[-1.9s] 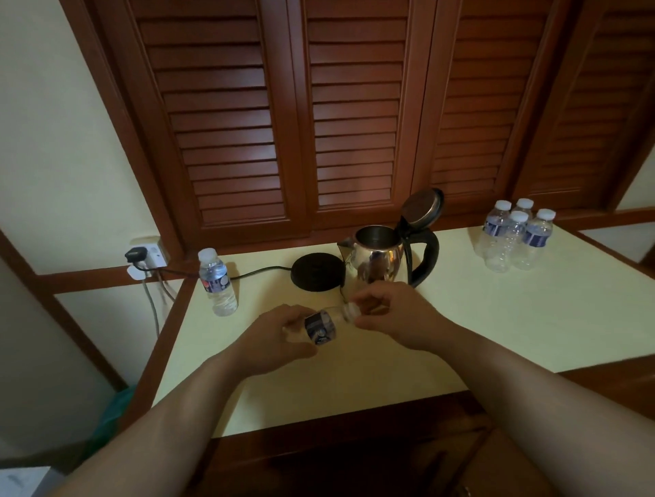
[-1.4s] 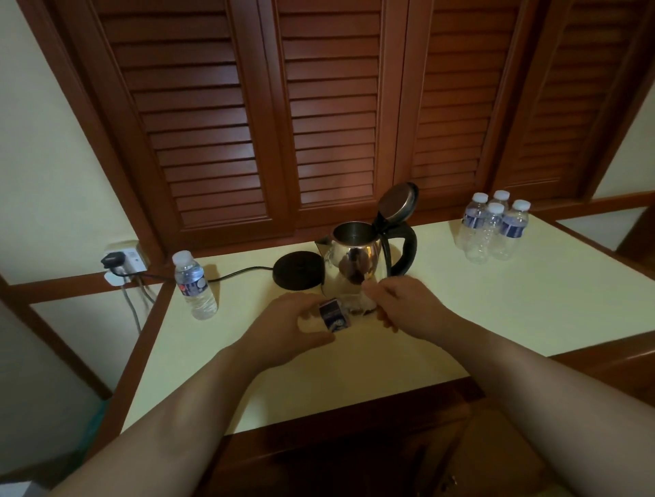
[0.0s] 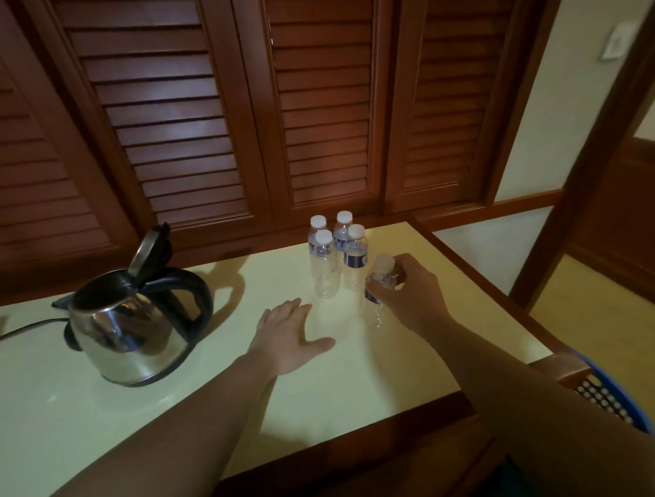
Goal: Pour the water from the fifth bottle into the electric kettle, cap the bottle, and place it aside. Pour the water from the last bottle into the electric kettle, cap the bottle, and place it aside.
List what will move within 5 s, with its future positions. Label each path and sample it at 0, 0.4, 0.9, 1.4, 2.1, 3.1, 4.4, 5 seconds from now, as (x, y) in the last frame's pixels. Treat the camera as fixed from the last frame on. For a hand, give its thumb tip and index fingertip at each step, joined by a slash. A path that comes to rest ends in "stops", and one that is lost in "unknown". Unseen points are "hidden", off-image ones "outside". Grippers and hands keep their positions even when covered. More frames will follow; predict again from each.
clear water bottle with blue label: (380, 292) (368, 276) stops
clear water bottle with blue and red label: outside outside outside outside outside (10, 407) (7, 414) (28, 352)
white bottle cap: (385, 263) (369, 248) stops
left hand: (334, 336)/(309, 299) (330, 338)/(309, 301) (305, 349)/(298, 320) (124, 438)/(137, 404) outside outside outside outside
right hand: (368, 283)/(383, 267) (358, 296)/(376, 269) (346, 326)/(365, 321) (163, 399)/(173, 406) outside/(39, 392) outside outside (115, 405)/(142, 399)

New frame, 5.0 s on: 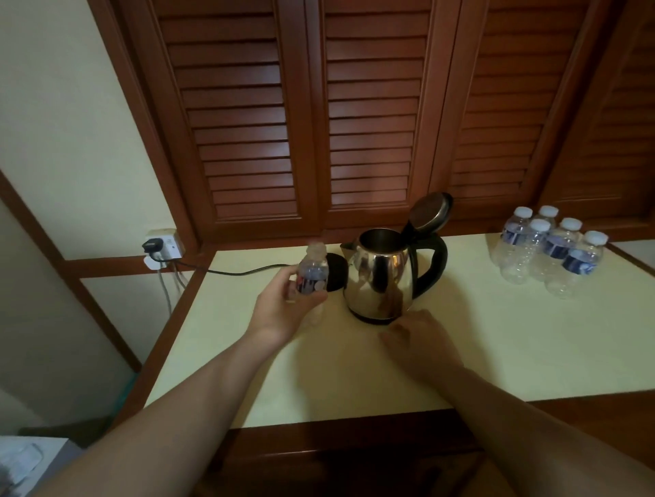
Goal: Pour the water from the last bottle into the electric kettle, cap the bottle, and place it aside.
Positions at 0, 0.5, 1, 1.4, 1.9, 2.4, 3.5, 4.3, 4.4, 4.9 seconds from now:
clear water bottle with blue and red label: (311, 281) (327, 242) (333, 237) (333, 235) (332, 227) (332, 226) (346, 223) (343, 224) (337, 228) (323, 282)
left hand: (323, 296)/(312, 276) (338, 259)/(332, 225) (341, 254)/(340, 218) (341, 251)/(341, 214) (341, 246)/(343, 208) (341, 241)/(342, 205) (346, 236)/(360, 202) (346, 239)/(348, 202) (345, 245)/(337, 213) (338, 292)/(319, 276)
right hand: (382, 332)/(390, 334) (405, 342)/(417, 305) (407, 340)/(417, 305) (406, 340)/(418, 306) (408, 341)/(419, 306) (408, 341)/(418, 307) (408, 341)/(418, 307) (409, 340)/(418, 307) (409, 338)/(419, 309) (431, 235)/(443, 221)

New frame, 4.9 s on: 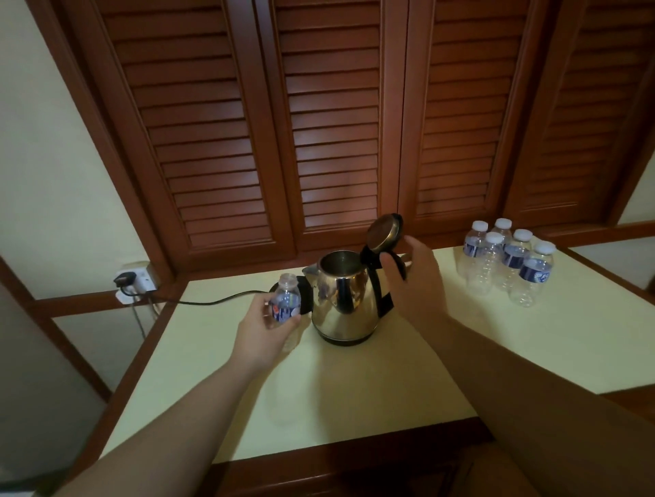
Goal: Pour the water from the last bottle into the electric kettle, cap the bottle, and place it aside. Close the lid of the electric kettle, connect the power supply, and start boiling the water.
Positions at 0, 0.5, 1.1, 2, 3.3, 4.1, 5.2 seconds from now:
clear water bottle with blue and red label: (286, 307) (278, 322) (285, 321) (281, 341) (372, 344) (499, 295) (502, 279)
white bottle cap: hidden hidden hidden (319, 329) (401, 321) (528, 270) (512, 251)
left hand: (301, 316)/(282, 302) (291, 329)/(278, 312) (296, 335)/(285, 313) (290, 356)/(282, 329) (389, 362)/(382, 322) (536, 305)/(508, 284) (517, 316)/(502, 306)
right hand: (385, 255)/(397, 241) (349, 255)/(350, 234) (337, 279)/(341, 258) (315, 330)/(317, 323) (399, 316)/(414, 330) (554, 324)/(561, 332) (549, 335)/(540, 322)

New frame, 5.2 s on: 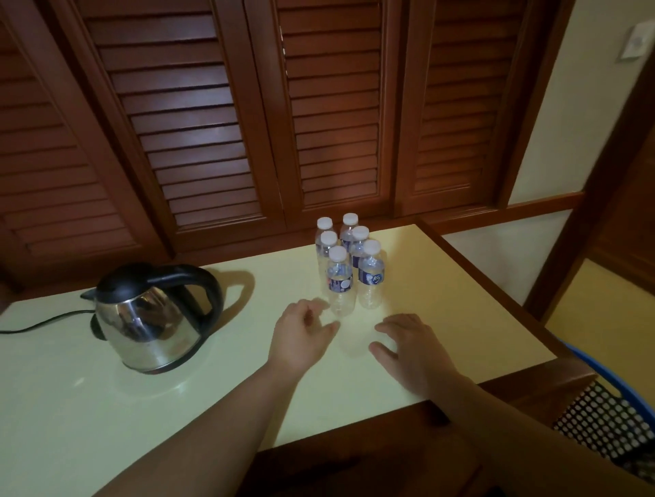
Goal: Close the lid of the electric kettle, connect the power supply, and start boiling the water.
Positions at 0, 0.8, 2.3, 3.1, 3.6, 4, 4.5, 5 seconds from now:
steel electric kettle with black handle and lid: (146, 319) (146, 319) (66, 281) (78, 279) (85, 279) (79, 279) (83, 280) (86, 282)
left hand: (340, 325)/(324, 315) (142, 381)/(114, 360) (79, 319)/(24, 263) (89, 309)/(42, 264) (93, 313)/(47, 266) (87, 312)/(41, 262) (79, 309)/(55, 264) (84, 314)/(66, 269)
right hand: (371, 343)/(375, 326) (186, 339)/(205, 302) (85, 307)/(132, 240) (89, 304)/(141, 240) (101, 307)/(154, 242) (90, 310)/(147, 241) (96, 311)/(147, 240) (90, 312)/(156, 244)

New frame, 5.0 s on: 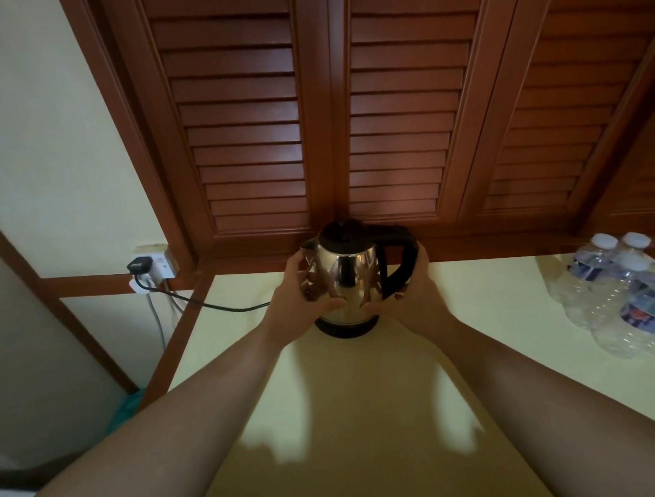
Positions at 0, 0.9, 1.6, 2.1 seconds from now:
steel electric kettle with black handle and lid: (346, 275) (341, 312) stops
round black kettle base: (346, 326) (346, 370) (347, 377) (347, 377)
left hand: (340, 308)/(315, 256) (341, 348)/(304, 286) (340, 356)/(299, 293) (338, 361)/(297, 298)
right hand: (361, 310)/(408, 240) (356, 351)/(410, 271) (367, 333)/(402, 251) (377, 355)/(432, 272)

